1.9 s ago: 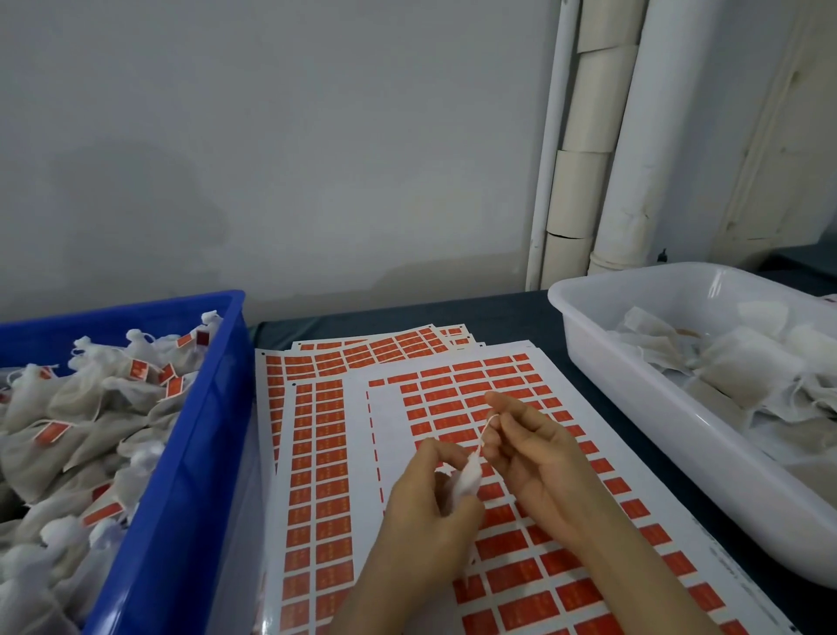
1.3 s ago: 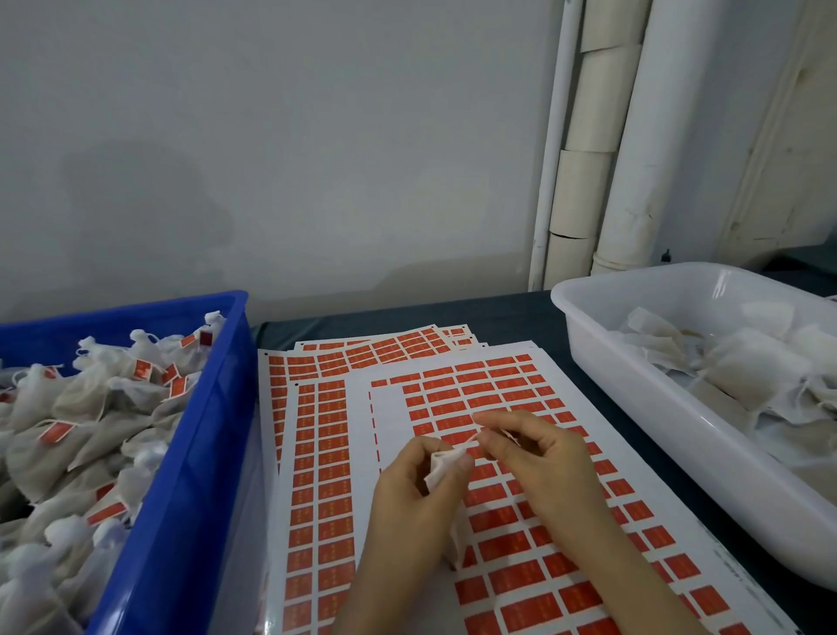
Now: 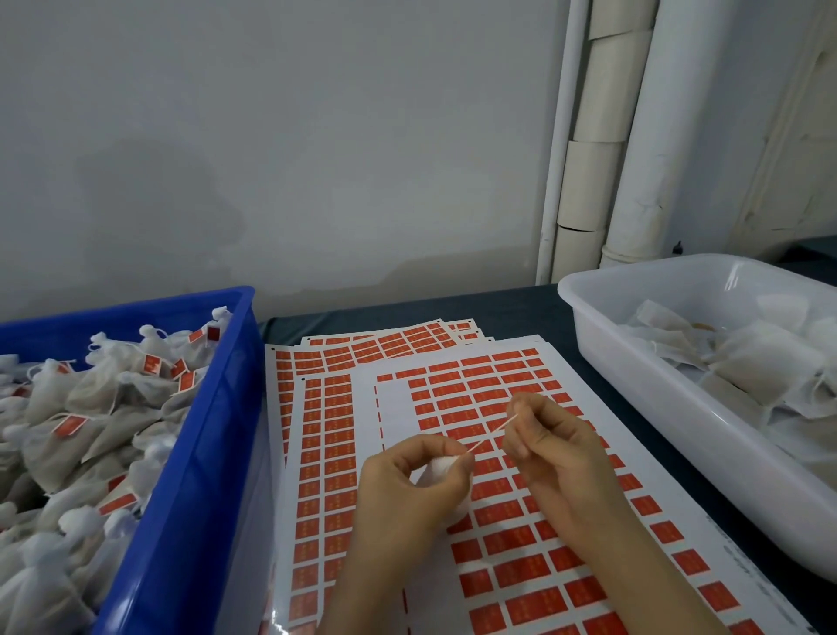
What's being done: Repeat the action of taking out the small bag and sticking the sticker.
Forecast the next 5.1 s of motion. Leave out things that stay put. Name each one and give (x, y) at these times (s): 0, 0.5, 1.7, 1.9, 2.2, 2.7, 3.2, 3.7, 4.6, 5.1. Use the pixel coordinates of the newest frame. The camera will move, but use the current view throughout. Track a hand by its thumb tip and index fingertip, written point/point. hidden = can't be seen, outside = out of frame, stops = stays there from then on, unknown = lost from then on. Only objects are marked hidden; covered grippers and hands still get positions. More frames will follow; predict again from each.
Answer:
small white drawstring tea bag: (446, 487) (437, 457) (447, 490) (442, 472) (433, 471) (438, 478) (468, 513) (441, 500) (463, 519) (465, 526)
left hand: (474, 454)/(477, 457) (444, 453)/(471, 455) (440, 463)/(441, 463) (414, 449)/(412, 463) (421, 429)/(423, 447) (421, 426)/(455, 431) (473, 464)/(485, 469) (420, 426)/(439, 436) (451, 434)/(482, 438) (468, 440)/(496, 467)
right hand: (515, 414)/(496, 420) (512, 418)/(495, 427) (443, 498)/(440, 497) (445, 483)/(439, 474) (446, 481)/(441, 461) (456, 459)/(449, 456) (468, 452)/(453, 444) (442, 470)/(439, 430) (504, 419)/(482, 442) (529, 401)/(510, 418)

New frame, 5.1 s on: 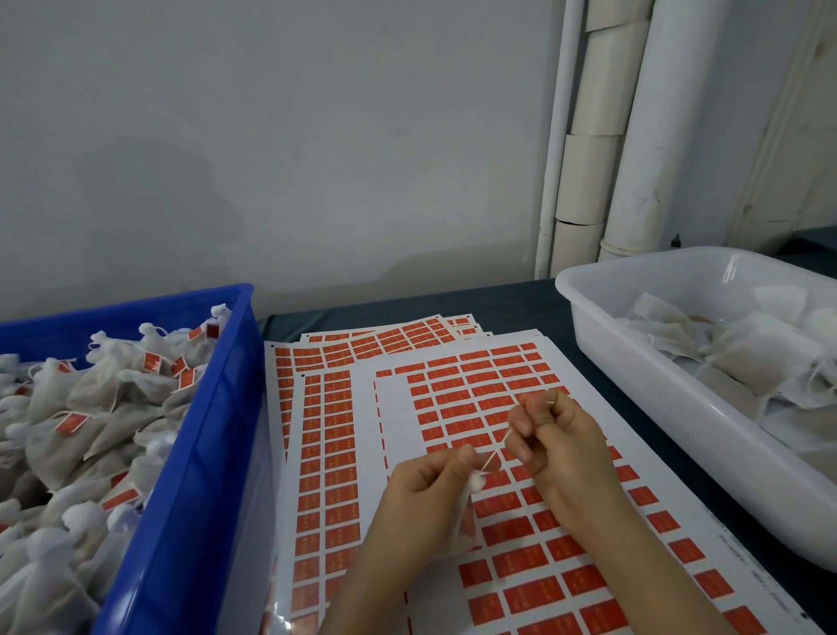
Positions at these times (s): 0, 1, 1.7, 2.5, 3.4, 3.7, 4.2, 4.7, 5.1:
small white drawstring tea bag: (463, 517) (456, 547) (400, 491) (404, 502) (433, 561) (438, 551) (447, 560) stops
sheet of red stickers: (515, 477) (515, 477) (495, 450) (490, 422) (499, 376) (500, 367) (499, 369) (481, 371) (480, 371)
left hand: (465, 433)/(493, 459) (468, 440)/(488, 452) (379, 406)/(398, 401) (381, 406)/(390, 401) (459, 459)/(477, 474) (454, 442)/(468, 455) (466, 454)/(473, 463) (458, 450)/(471, 457) (457, 449)/(469, 444)
right hand: (526, 393)/(508, 411) (475, 435)/(470, 402) (454, 458)/(466, 402) (445, 525)/(472, 428) (458, 419)/(475, 378) (470, 404)/(488, 367) (468, 409)/(484, 365) (469, 439)/(472, 429) (461, 452)/(456, 441)

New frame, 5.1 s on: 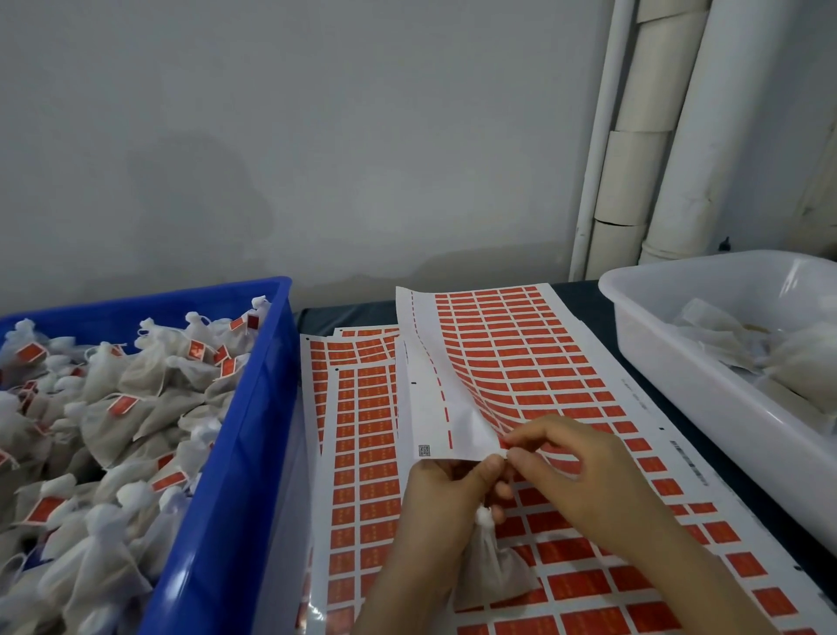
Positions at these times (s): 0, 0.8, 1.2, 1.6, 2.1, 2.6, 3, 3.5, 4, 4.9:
red label sticker: (511, 444) (511, 444) (511, 444) (511, 444) (511, 444) (511, 444) (511, 444) (522, 444) (531, 463) (576, 413)
left hand: (497, 452)/(509, 448) (504, 464)/(516, 473) (508, 462)/(517, 460) (513, 469)/(513, 480) (509, 470)/(517, 479) (501, 459)/(516, 466) (505, 444)/(505, 455) (497, 444)/(496, 453) (502, 452)/(497, 445) (519, 486)/(518, 475)
right hand: (502, 456)/(498, 444) (506, 447)/(508, 454) (506, 453)/(501, 467) (501, 462)/(498, 476) (506, 462)/(502, 480) (507, 448)/(505, 453) (501, 460)/(505, 444) (508, 454)/(510, 446) (509, 462)/(518, 474) (575, 393)/(565, 395)

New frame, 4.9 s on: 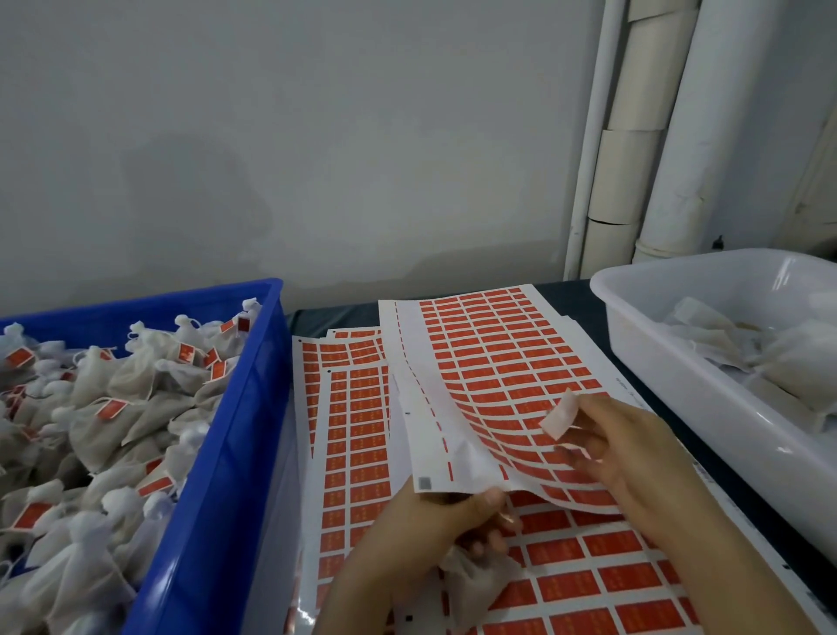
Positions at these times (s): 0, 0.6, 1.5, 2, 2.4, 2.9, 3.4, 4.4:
small white drawstring tea bag: (475, 584) (476, 608) (469, 567) (476, 580) (476, 582) (474, 578) stops
red label sticker: (560, 415) (543, 467) (538, 406) (537, 360) (532, 363) (490, 438) stops
left hand: (507, 487)/(507, 476) (510, 465)/(519, 500) (460, 422)/(477, 421) (502, 443)/(527, 456) (508, 449)/(521, 461) (481, 435)/(503, 442) (488, 437)/(509, 449) (483, 434)/(481, 436)
right hand: (564, 393)/(555, 396) (536, 432)/(525, 451) (531, 407)/(534, 379) (502, 423)/(584, 336) (516, 407)/(559, 344) (499, 440)/(485, 407) (500, 438)/(507, 389) (497, 429)/(498, 433)

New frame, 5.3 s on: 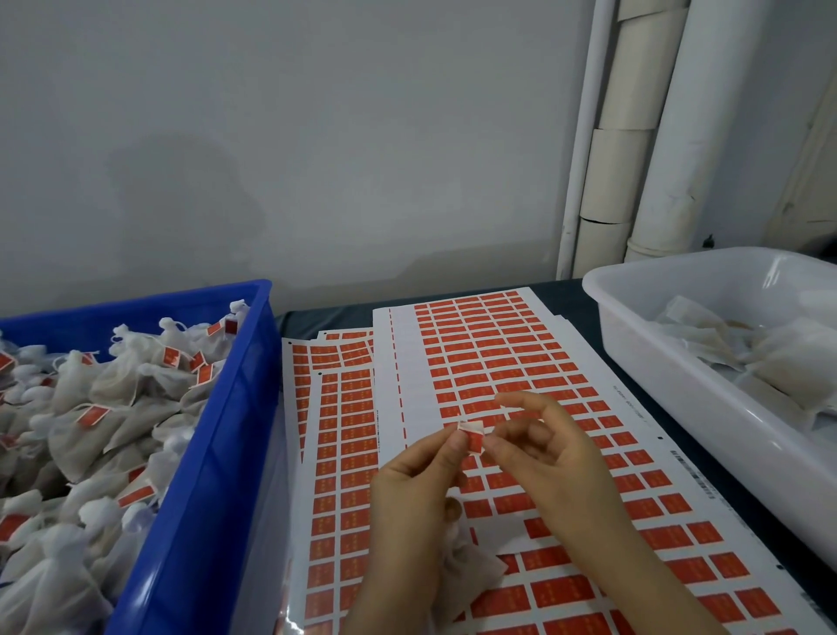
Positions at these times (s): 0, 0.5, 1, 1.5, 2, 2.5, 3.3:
right hand: (480, 438)/(493, 399) (466, 452)/(474, 451) (470, 450)/(478, 443) (467, 462)/(479, 463) (478, 441)/(485, 443) (481, 436)/(508, 409) (478, 438)/(481, 442)

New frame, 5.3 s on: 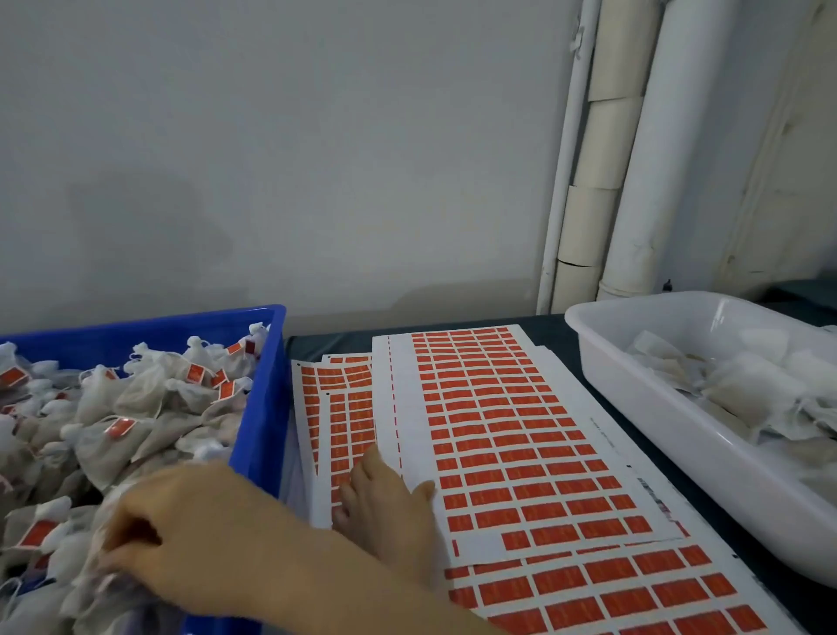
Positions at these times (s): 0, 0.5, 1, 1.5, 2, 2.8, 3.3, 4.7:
sheet of red stickers: (497, 422) (497, 422) (497, 422) (497, 422) (501, 435) (494, 451) stops
small white drawstring tea bag: hidden outside outside (827, 479) (738, 377) (497, 478) (512, 486) (498, 457)
right hand: (125, 519)/(131, 512) (512, 409)/(503, 411) outside outside/(833, 471) (700, 354)/(697, 306) (505, 445)/(504, 433) (509, 438)/(489, 419) (525, 430)/(523, 447)

